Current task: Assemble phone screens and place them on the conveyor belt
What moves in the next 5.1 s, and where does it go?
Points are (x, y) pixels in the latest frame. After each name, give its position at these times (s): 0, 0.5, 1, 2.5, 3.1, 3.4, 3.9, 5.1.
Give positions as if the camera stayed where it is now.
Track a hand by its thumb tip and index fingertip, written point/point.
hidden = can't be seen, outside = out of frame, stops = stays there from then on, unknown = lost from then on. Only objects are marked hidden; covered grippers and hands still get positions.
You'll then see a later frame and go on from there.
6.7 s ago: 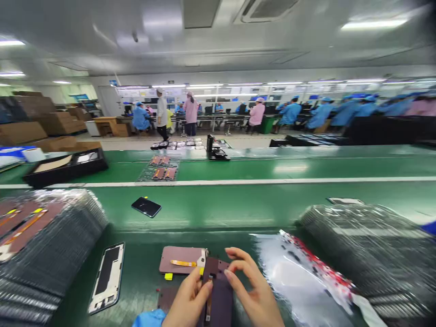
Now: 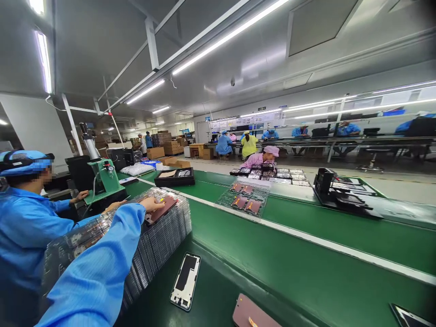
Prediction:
phone screen with orange flex cable: hidden hidden (205, 240) outside outside outside outside outside

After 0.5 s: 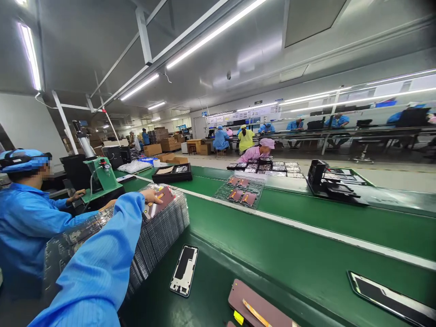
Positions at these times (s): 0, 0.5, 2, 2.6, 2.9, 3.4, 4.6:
phone screen with orange flex cable: hidden (200, 231) outside outside outside outside (281, 314)

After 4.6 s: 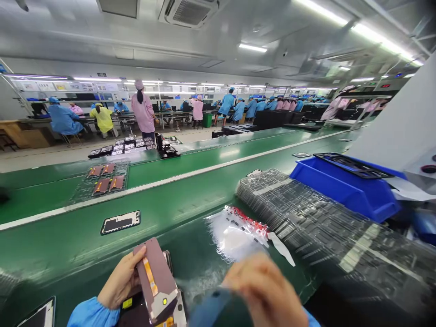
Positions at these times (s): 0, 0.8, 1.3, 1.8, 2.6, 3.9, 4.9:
phone screen with orange flex cable: (156, 279) (181, 266) (187, 255) (193, 247) (176, 279) (167, 306) (169, 306)
blue-edged phone frame: (121, 223) (121, 223) (91, 240) (108, 226) (150, 302) (135, 308) (148, 307)
left hand: (153, 249)/(153, 255) (166, 243)/(177, 252) (105, 228)/(102, 221) (97, 230)/(94, 222) (126, 324)/(143, 266) outside/(158, 269) outside/(160, 271)
right hand: (236, 281)/(226, 283) (201, 242)/(184, 267) unknown

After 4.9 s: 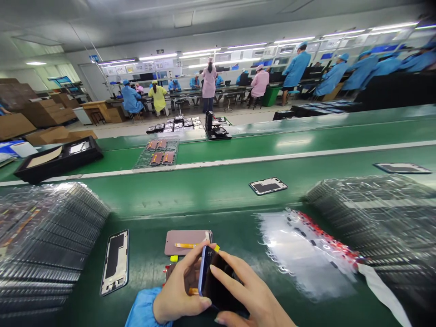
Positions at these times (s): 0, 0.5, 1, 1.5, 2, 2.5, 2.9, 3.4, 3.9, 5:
phone screen with orange flex cable: (223, 283) (235, 281) (222, 272) (216, 246) (221, 237) (216, 228) (181, 204) (157, 198) (127, 200) (127, 200)
blue-edged phone frame: (214, 283) (230, 281) (222, 273) (216, 247) (221, 238) (216, 229) (181, 205) (157, 199) (127, 200) (127, 200)
phone screen with orange flex cable: (196, 291) (196, 291) (196, 291) (196, 291) (196, 291) (196, 291) (196, 291) (187, 293) (193, 274) (220, 300)
left hand: (208, 308)/(209, 245) (202, 313)/(208, 246) (192, 234)/(199, 238) (197, 241)/(210, 247) (212, 264)/(203, 272) (213, 269)/(207, 284) (172, 191)/(174, 192) (156, 198)/(153, 193) (162, 229)/(159, 224) (213, 253)/(217, 249)
right hand: (219, 318)/(211, 268) outside/(211, 269) (230, 271)/(217, 252) (237, 269)/(221, 263) (241, 264)/(224, 253) (230, 254)/(216, 247) (208, 247)/(201, 238) (203, 306)/(200, 289) (218, 295)/(208, 280) (229, 273)/(217, 275)

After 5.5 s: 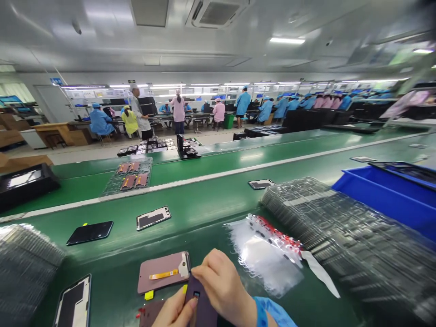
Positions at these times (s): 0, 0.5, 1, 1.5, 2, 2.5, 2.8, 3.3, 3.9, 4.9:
phone screen with orange flex cable: (202, 304) (195, 282) (185, 271) (181, 274) (207, 275) (216, 254) (225, 264) (222, 273) (202, 300) (195, 303)
clear protective film: hidden hidden (253, 322) (264, 253) hidden hidden hidden hidden hidden hidden
blue-edged phone frame: (153, 218) (153, 218) (153, 218) (153, 218) (153, 218) (111, 232) (132, 217) (167, 286) (171, 298) (162, 292)
right hand: (200, 273)/(192, 277) (180, 300)/(184, 308) (269, 308)/(253, 304) (270, 228)/(271, 231) (225, 258)/(199, 280) (227, 240)/(208, 252) (230, 237)/(207, 251) (232, 289)/(218, 242) outside/(195, 278) outside/(188, 285)

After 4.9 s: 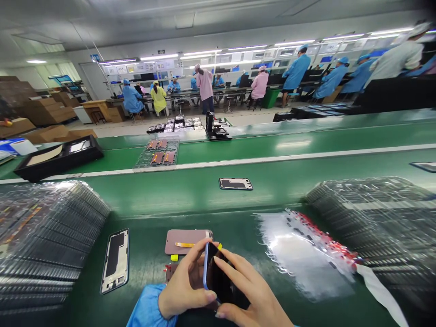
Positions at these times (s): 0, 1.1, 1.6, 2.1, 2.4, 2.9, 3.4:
phone screen with orange flex cable: (226, 280) (224, 278) (207, 258) (219, 235) (216, 230) (174, 213) (145, 199)
blue-edged phone frame: (217, 280) (221, 278) (207, 259) (219, 236) (216, 231) (174, 214) (144, 200)
left hand: (213, 302)/(212, 242) (208, 298)/(211, 240) (186, 222)/(197, 223) (216, 274)/(207, 284) (212, 264)/(202, 279) (163, 200)/(165, 198) (146, 194)/(143, 190)
right hand: (217, 311)/(215, 259) (211, 311)/(214, 255) (228, 272)/(212, 281) (236, 255)/(223, 259) (235, 254)/(218, 250) (201, 280)/(195, 258) (208, 299)/(200, 283)

